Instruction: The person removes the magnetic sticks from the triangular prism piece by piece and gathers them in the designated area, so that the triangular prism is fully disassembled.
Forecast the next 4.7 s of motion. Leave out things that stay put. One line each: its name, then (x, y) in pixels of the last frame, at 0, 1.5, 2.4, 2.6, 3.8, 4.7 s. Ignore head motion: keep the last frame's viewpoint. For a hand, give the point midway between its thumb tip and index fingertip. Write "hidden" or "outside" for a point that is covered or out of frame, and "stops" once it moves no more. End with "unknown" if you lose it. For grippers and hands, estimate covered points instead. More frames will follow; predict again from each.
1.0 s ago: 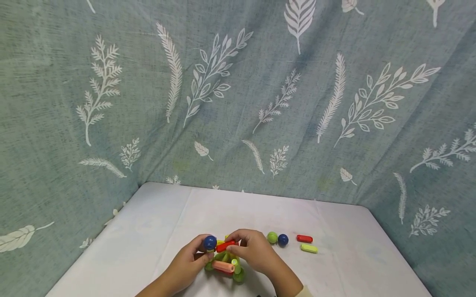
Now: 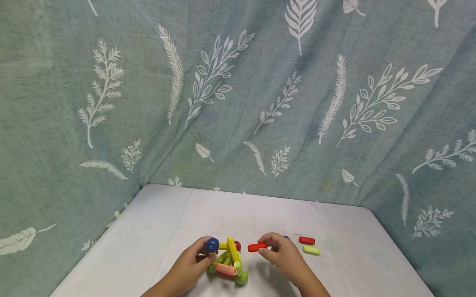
short red magnetic stick: (257, 247) (312, 254) stops
right hand: (248, 246) (305, 254) (309, 255) (307, 253) (226, 239) (202, 245)

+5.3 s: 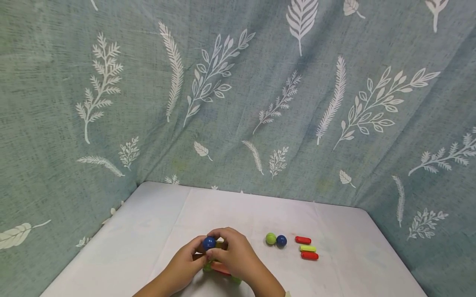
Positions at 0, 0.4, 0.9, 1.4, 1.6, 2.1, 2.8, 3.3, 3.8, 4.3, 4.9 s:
blue magnetic ball: (210, 243) (210, 243) (210, 240) (212, 240) (218, 238) (252, 239) (282, 247) (286, 251) stops
right hand: (198, 244) (198, 243) (199, 239) (201, 239) (207, 236) (240, 238) (272, 248) (275, 252) (276, 249) (252, 248) (225, 267)

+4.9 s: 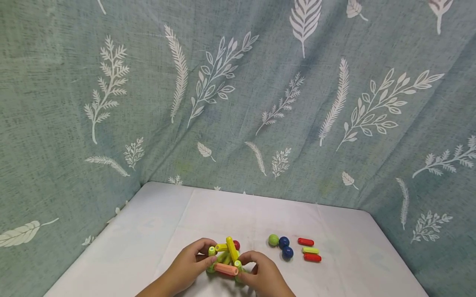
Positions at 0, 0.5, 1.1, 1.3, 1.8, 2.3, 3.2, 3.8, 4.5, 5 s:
short light green magnetic stick: (238, 267) (239, 267) (240, 263) (241, 263) (241, 262) (256, 260) (304, 259) (314, 264) stops
left hand: (210, 250) (210, 250) (210, 250) (210, 250) (210, 252) (210, 253) (208, 258) stops
right hand: (227, 267) (228, 270) (228, 267) (229, 266) (230, 264) (245, 261) (292, 263) (307, 268) (309, 267) (280, 258)

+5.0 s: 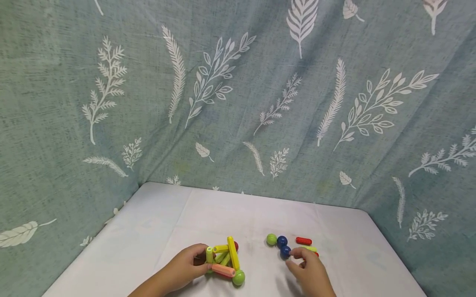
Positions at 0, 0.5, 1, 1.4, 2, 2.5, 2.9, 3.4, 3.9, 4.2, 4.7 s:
long pink magnetic stick: (223, 271) (223, 271) (224, 270) (225, 266) (227, 266) (227, 265) (235, 262) (263, 249) (292, 242) (304, 238) (323, 241)
right hand: (278, 257) (232, 262) (220, 269) (222, 267) (222, 267) (224, 265) (232, 259) (260, 246) (288, 240) (301, 238) (320, 240)

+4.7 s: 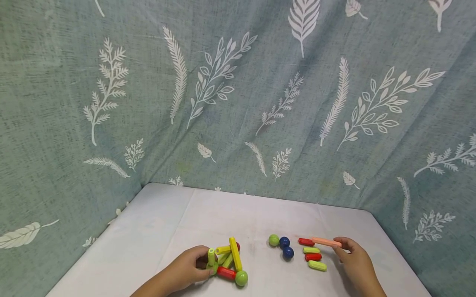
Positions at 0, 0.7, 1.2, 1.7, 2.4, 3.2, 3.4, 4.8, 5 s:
long pink magnetic stick: (326, 243) (339, 251) stops
right hand: (323, 242) (336, 251) (339, 253) (319, 238) (258, 247) (226, 252) (226, 254) (227, 265) (227, 264)

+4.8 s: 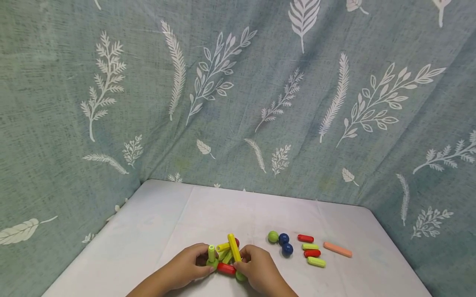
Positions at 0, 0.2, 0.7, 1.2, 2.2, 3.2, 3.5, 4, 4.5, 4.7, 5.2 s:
long yellow magnetic stick: (235, 248) (234, 248) (234, 247) (250, 242) (310, 238) (343, 257) (344, 259) stops
right hand: (226, 261) (226, 260) (228, 256) (244, 250) (302, 246) (338, 265) (340, 267) (346, 266) (350, 265) (350, 266) (347, 259)

